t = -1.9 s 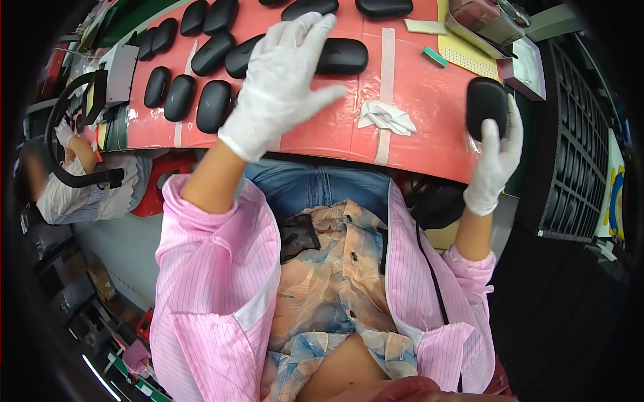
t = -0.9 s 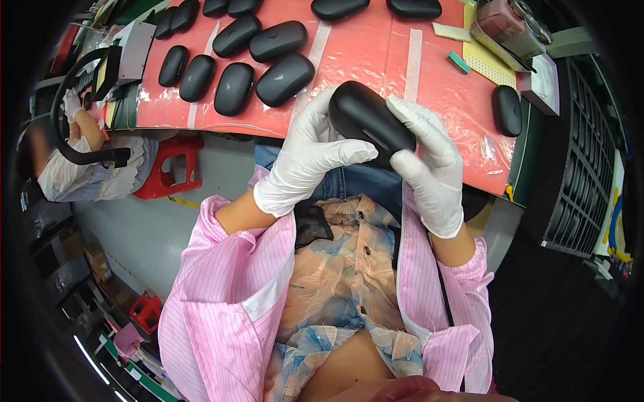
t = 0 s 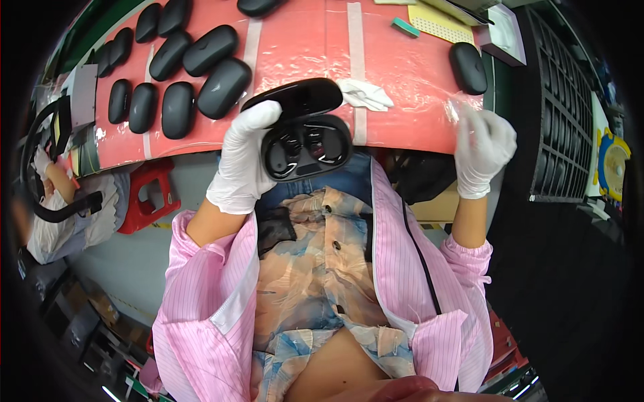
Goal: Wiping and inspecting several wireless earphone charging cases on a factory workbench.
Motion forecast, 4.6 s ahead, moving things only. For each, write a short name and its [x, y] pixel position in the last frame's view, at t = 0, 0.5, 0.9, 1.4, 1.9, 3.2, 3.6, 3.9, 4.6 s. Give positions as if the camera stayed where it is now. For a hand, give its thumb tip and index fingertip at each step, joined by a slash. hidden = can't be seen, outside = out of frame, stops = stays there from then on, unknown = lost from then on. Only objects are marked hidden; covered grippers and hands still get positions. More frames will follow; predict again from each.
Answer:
black earphone charging case: [304, 133] [215, 193] [118, 187] [120, 188] [149, 188] [224, 126] [210, 121] [207, 138] [216, 131]
white wiping cloth: [365, 95] [323, 96] [311, 99] [310, 96] [255, 116] outside outside [190, 113] [258, 116]
left hand: [267, 108]/[319, 92] [152, 185]/[238, 146] [109, 199]/[117, 184] [111, 192]/[113, 185] [112, 222]/[134, 157] [143, 117]/[226, 68] [124, 118]/[215, 48] [148, 138]/[207, 56] [132, 135]/[225, 52]
right hand: [462, 115]/[465, 105] [342, 94]/[350, 82] [346, 98]/[332, 87] [343, 96]/[332, 84] [308, 104]/[289, 98] outside outside [308, 75]/[260, 70] [330, 92]/[297, 91]

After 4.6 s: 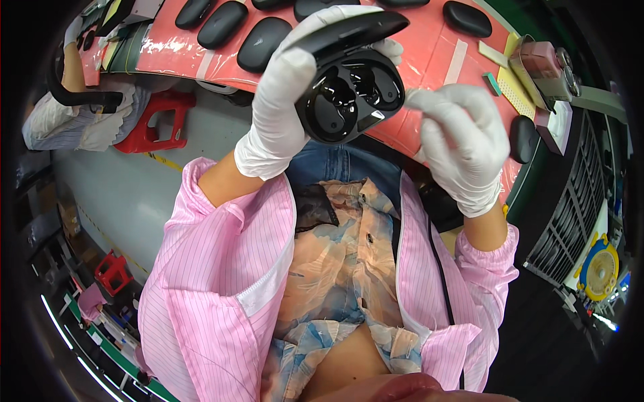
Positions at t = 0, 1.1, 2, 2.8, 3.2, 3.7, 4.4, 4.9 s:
black earphone charging case: [351, 85] [362, 126] [388, 88] [395, 116] [396, 115] [404, 107] [426, 103] [400, 94]
white wiping cloth: [415, 99] [385, 107] [454, 117] [462, 123] [428, 101] [420, 134] [394, 114] [464, 97]
left hand: [289, 27]/[378, 23] [361, 78]/[412, 69] [337, 14]/[413, 53] [378, 60]/[414, 80] [383, 84]/[403, 93] [399, 131]/[407, 60] [414, 117]/[434, 45] [413, 105]/[411, 77]
right hand: [436, 109]/[418, 93] [411, 134]/[394, 114] [458, 111]/[457, 91] [466, 116]/[461, 100] [431, 123]/[427, 99] [438, 117]/[430, 100] [431, 132]/[421, 106] [468, 96]/[464, 73]

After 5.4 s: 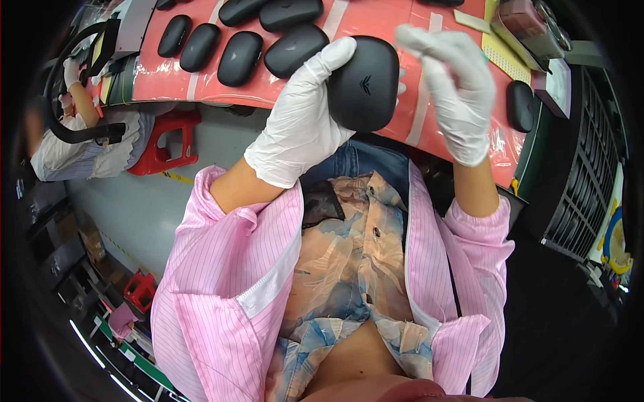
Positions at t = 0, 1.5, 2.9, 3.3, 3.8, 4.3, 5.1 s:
black earphone charging case: [520, 106] [520, 106] [536, 120] hidden hidden hidden hidden
black earphone charging case: [362, 83] [361, 98] [508, 127] hidden hidden hidden hidden
white wiping cloth: [408, 38] [372, 108] [458, 84] stops
left hand: [323, 36]/[374, 48] [344, 27]/[442, 62] [408, 96]/[413, 83] [409, 100]/[411, 86] [418, 108]/[424, 97] [299, 34]/[312, 15] unknown
right hand: [423, 78]/[402, 53] [393, 125]/[370, 111] [512, 138]/[523, 131] [578, 238]/[584, 243] [579, 230]/[595, 231] [309, 167]/[290, 157] [433, 157]/[406, 160]

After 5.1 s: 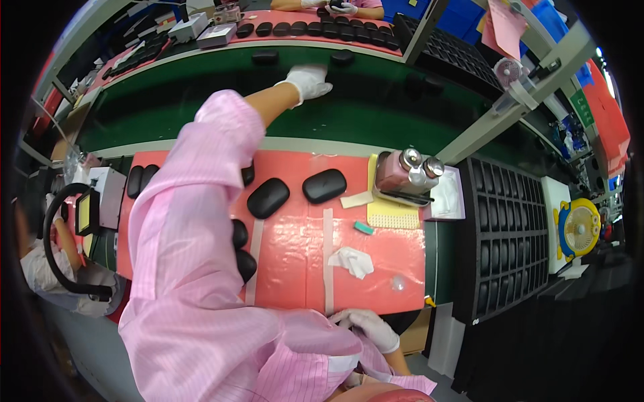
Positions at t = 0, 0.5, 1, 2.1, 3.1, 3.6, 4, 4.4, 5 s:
black earphone charging case: [342, 57] [338, 58] [274, 58] [298, 330] [296, 326] [309, 319] [305, 337] [231, 352] [114, 288]
black earphone charging case: [265, 57] [265, 57] hidden [284, 252] [277, 241] stops
white wiping cloth: [351, 261] [351, 261] [351, 261] [351, 261] [351, 261] [351, 261] [351, 261] [344, 252] [338, 258]
left hand: [328, 85]/[320, 77] [341, 68]/[325, 62] [280, 68]/[258, 61] [298, 299]/[293, 257] [316, 322]/[310, 280] [322, 322]/[318, 283] [287, 296]/[316, 285] [188, 324]/[261, 293] [114, 282]/[116, 285]
right hand: [351, 314]/[333, 321] [360, 319]/[354, 316] [349, 324]/[357, 315] [322, 300]/[318, 272] [329, 312]/[324, 280] [340, 305]/[341, 302] [405, 291]/[404, 283] [347, 247]/[357, 242] [346, 257]/[342, 243]

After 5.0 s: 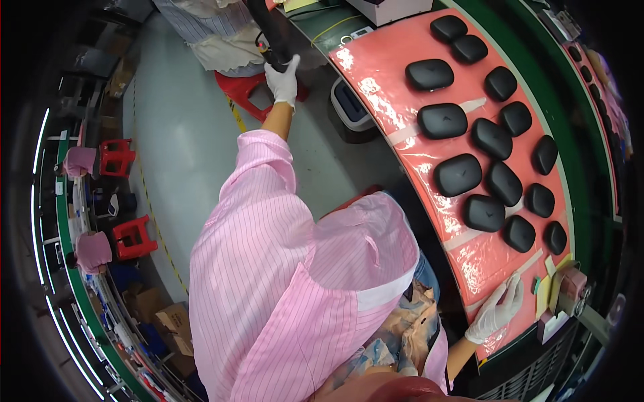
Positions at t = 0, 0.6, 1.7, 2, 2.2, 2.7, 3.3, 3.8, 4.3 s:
black earphone charging case: [278, 58] [271, 67] [500, 261] [492, 261] [494, 264] [488, 270] [494, 270] [487, 270] [496, 275]
white wiping cloth: [515, 280] [505, 276] [509, 285] [508, 276] [549, 295] [528, 286] [588, 292] [520, 289] [495, 302]
left hand: [279, 55]/[272, 59] [259, 57]/[268, 57] [530, 236]/[529, 232] [515, 213]/[523, 242] [517, 206]/[530, 249] [511, 221]/[512, 259] [505, 257]/[507, 258] [495, 250]/[499, 264] [480, 281]/[519, 250]
right hand: [509, 280]/[518, 271] [501, 280]/[509, 269] [503, 282]/[508, 273] [500, 278]/[504, 267] [531, 283]/[542, 278] [519, 292]/[521, 280] [588, 292]/[592, 284] [506, 289]/[516, 275] [507, 286]/[508, 268]

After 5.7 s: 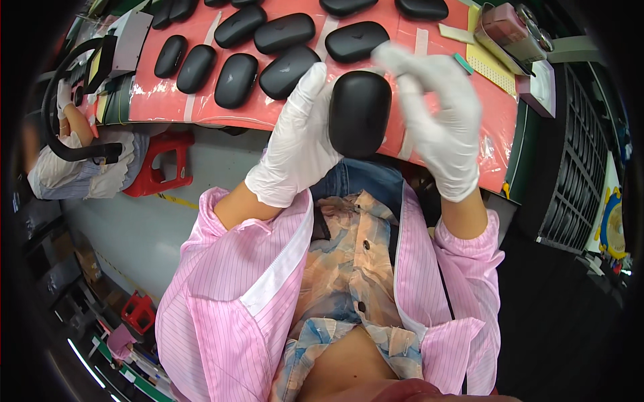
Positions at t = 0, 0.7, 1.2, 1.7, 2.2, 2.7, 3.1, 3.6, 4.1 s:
black earphone charging case: [359, 113] [350, 101] [346, 93] [351, 120] [335, 108] [342, 119] [335, 109] [448, 111] [523, 105]
black earphone charging case: [422, 7] [422, 7] [422, 7] [422, 7] [422, 7] [422, 7] [422, 7] [422, 7] [445, 56]
white wiping cloth: [385, 55] [376, 155] [350, 146] [392, 56] [395, 115] [381, 81] [397, 144] [422, 121] [422, 121]
left hand: [315, 63]/[369, 73] [291, 54]/[363, 65] [305, 60]/[353, 59] [324, 71]/[366, 84] [304, 58]/[367, 81] [313, 62]/[380, 81] [303, 53]/[382, 65] [436, 94]/[423, 52] [439, 84]/[419, 46]
right hand: [403, 90]/[389, 56] [397, 152]/[370, 139] [369, 150]/[346, 145] [406, 78]/[387, 57] [401, 132]/[388, 105] [399, 110]/[370, 91] [403, 155]/[390, 138] [442, 130]/[463, 96] [464, 121]/[487, 87]

